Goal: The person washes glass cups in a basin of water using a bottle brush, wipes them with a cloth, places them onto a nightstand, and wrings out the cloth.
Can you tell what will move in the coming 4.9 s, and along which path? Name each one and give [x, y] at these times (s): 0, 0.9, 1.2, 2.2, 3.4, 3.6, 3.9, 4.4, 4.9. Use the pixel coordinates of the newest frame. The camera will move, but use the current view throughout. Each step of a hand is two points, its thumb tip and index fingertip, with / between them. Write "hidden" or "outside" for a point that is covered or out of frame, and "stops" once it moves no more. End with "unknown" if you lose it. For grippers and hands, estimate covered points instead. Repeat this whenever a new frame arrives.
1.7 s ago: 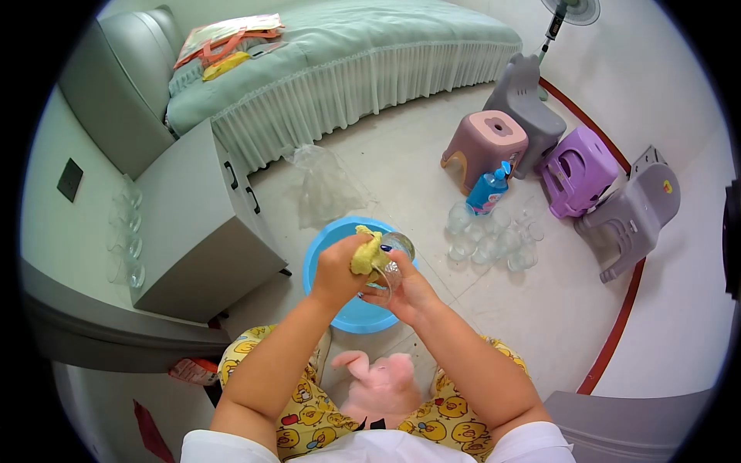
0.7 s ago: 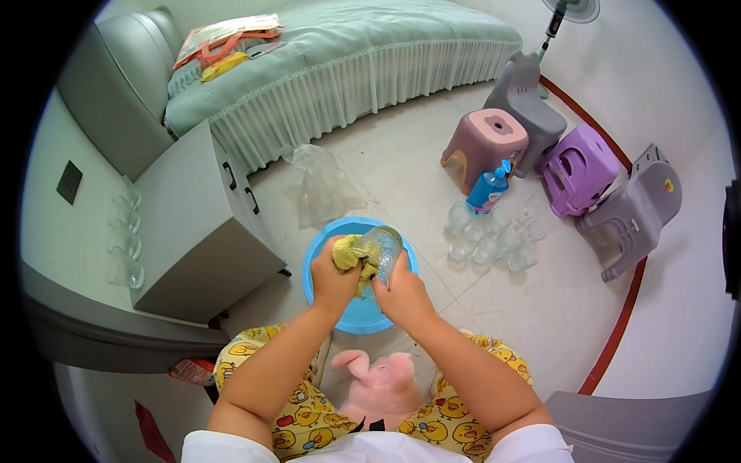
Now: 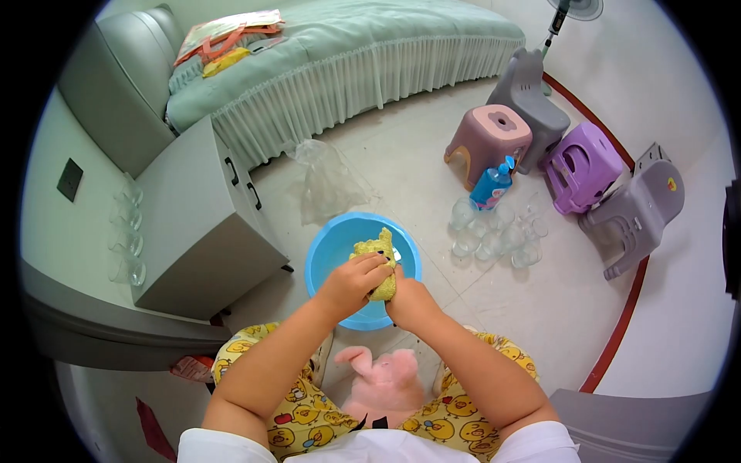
clear textured glass mug: [380, 264] [387, 247] [408, 229] [386, 265] [379, 252] [383, 256] [382, 269] stops
yellow cloth: [376, 259] [360, 247] [357, 247] [344, 273] [347, 267] [353, 275] [347, 286] [345, 271] [334, 262]
left hand: [375, 286]/[390, 269] [370, 254]/[368, 237] [335, 237]/[352, 226] [346, 246]/[368, 250] [347, 251]/[347, 245] [346, 252]/[357, 252] [349, 257]/[369, 265] [336, 248]/[354, 249] [337, 239]/[337, 236]
right hand: [391, 296]/[398, 267] [385, 270]/[381, 254] [402, 253]/[397, 239] [394, 284]/[379, 278] [392, 254]/[381, 265] [391, 260]/[386, 268] [382, 284]/[379, 289] [394, 253]/[388, 269] [417, 247]/[415, 262]

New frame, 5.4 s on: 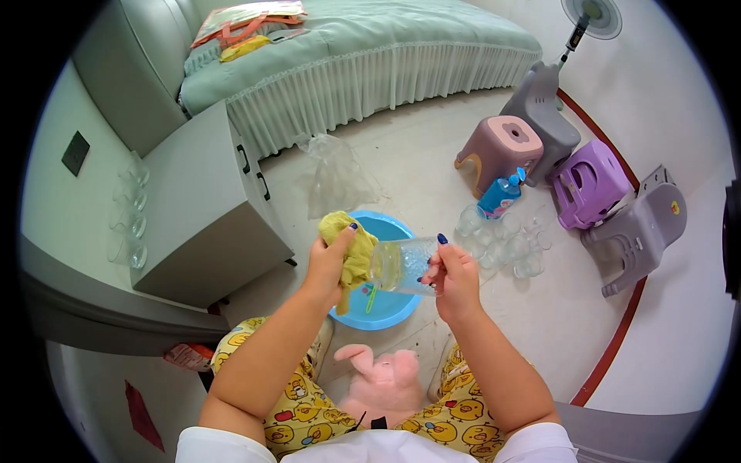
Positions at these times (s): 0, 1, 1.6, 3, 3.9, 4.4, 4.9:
clear textured glass mug: [404, 265] [410, 265] [392, 315] [401, 259] [406, 262] [423, 253] [416, 257]
yellow cloth: [350, 253] [375, 270] [388, 290] [372, 251] [374, 316] [360, 263] [348, 243]
left hand: [352, 231]/[350, 227] [366, 261]/[376, 251] [384, 271]/[403, 271] [391, 278]/[377, 237] [369, 250]/[391, 263] [350, 235]/[357, 234] [337, 240]/[352, 227]
right hand: [445, 243]/[435, 259] [393, 279]/[406, 289] [405, 278]/[407, 297] [439, 236]/[428, 254] [392, 288]/[411, 301] [438, 238]/[438, 258] [451, 239]/[455, 257]

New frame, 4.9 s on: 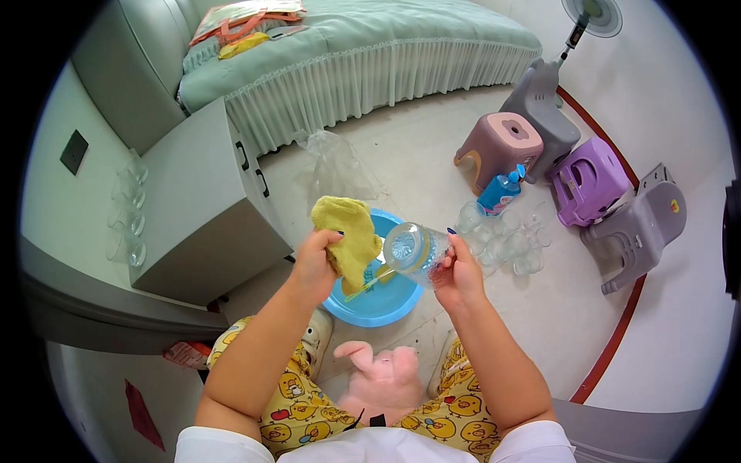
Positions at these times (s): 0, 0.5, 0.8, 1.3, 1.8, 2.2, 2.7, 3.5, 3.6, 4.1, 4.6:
clear textured glass mug: [417, 252] [408, 263] [409, 264] [411, 262] [398, 274] [394, 289] [395, 306] [412, 257] [407, 256] [382, 296] [387, 289]
yellow cloth: [348, 238] [374, 259] [382, 256] [389, 288] [368, 316] [367, 309] [381, 294] [389, 309] [383, 305] [382, 252] [392, 314]
left hand: [337, 235]/[352, 222] [359, 243]/[378, 221] [381, 259]/[384, 223] [366, 250]/[379, 241] [370, 256]/[395, 272] [376, 269]/[387, 279] [376, 263]/[399, 270] [380, 255]/[407, 263] [373, 254]/[400, 261] [371, 254]/[382, 246] [377, 258]/[401, 269]
right hand: [452, 235]/[456, 253] [440, 239]/[443, 256] [438, 239]/[441, 256] [433, 246]/[435, 267] [388, 301]/[415, 309] [376, 317]/[402, 325] [392, 303]/[419, 312] [408, 278]/[435, 291] [395, 282]/[422, 294] [373, 287]/[394, 300] [413, 258]/[422, 284]

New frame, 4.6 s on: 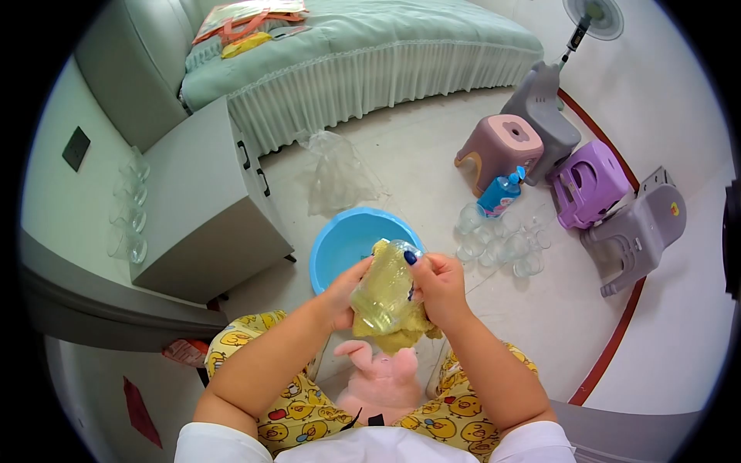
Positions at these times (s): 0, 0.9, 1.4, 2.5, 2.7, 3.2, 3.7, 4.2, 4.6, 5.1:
clear textured glass mug: [387, 287] [399, 293] [384, 275] [375, 270] [384, 281] [393, 274] [397, 253] [373, 263] [344, 259] [173, 199]
yellow cloth: [391, 313] [387, 304] [385, 310] [368, 296] [377, 300] [385, 312] [373, 303] [318, 282] [277, 267] [263, 280]
left hand: [377, 256]/[401, 267] [381, 267]/[395, 270] [372, 253]/[399, 264] [356, 245]/[381, 253] [364, 254]/[384, 259] [385, 257]/[406, 266] [369, 261]/[383, 265] [319, 253]/[321, 251] [280, 273]/[272, 265] [263, 300]/[257, 273]
right hand: [412, 256]/[422, 282] [403, 251]/[415, 275] [417, 236]/[418, 259] [405, 228]/[411, 250] [399, 243]/[408, 266] [407, 249]/[432, 271] [375, 265]/[404, 283] [370, 244]/[391, 257] [345, 234]/[364, 247] [167, 186]/[179, 185]

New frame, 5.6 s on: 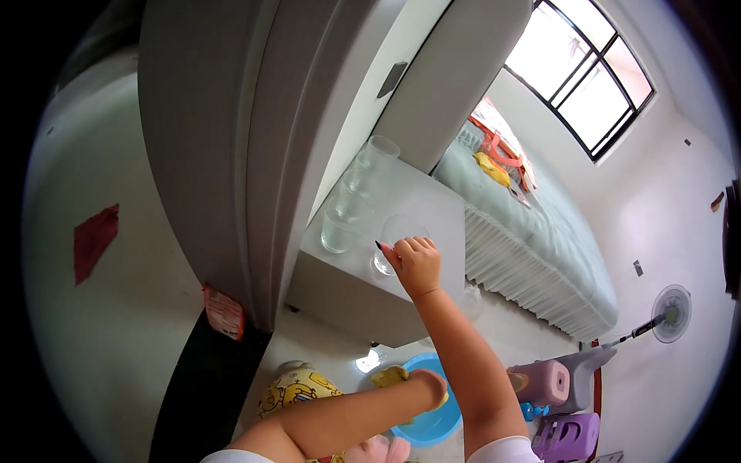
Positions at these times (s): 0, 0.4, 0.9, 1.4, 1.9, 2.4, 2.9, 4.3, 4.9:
clear textured glass mug: [398, 243] [403, 249] [407, 239] [421, 174] [405, 150] [384, 140] [381, 141] [381, 147] [381, 147]
yellow cloth: [394, 377] [378, 367] [385, 367] [383, 361] [381, 355] [386, 348] [385, 348] [456, 359] [493, 416]
left hand: [420, 405]/[427, 397] [406, 392]/[413, 385] [427, 382]/[423, 381] unknown
right hand: [382, 246]/[401, 256] [405, 268]/[414, 258] [413, 249]/[421, 248] [425, 175]/[427, 177] [414, 153]/[412, 153] [394, 141]/[390, 140] [387, 141]/[388, 144] [487, 353]/[483, 322] [506, 422]/[505, 410]

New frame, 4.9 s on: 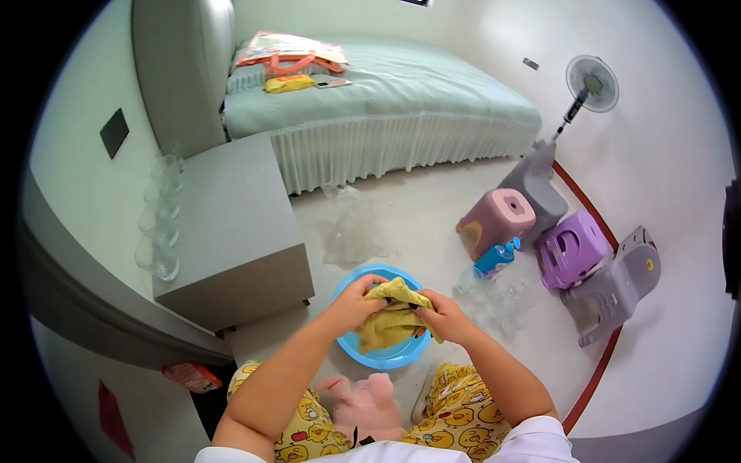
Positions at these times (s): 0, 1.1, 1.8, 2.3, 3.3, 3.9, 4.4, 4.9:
yellow cloth: [393, 314] [417, 328] [429, 323] [394, 311] [414, 339] [404, 308] [402, 305] [406, 300]
left hand: [384, 300]/[386, 282] [393, 336]/[383, 320] [416, 339]/[426, 316] [396, 296]/[399, 272] [420, 344]/[436, 346] [401, 312]/[402, 306] [397, 302]/[397, 301] [398, 292]/[398, 291]
right hand: [415, 311]/[408, 296] [437, 346]/[437, 331] [446, 313]/[446, 301] [387, 339]/[386, 315] [415, 319]/[412, 314] [413, 311]/[412, 311] [405, 316]/[402, 315] [398, 316]/[396, 307]

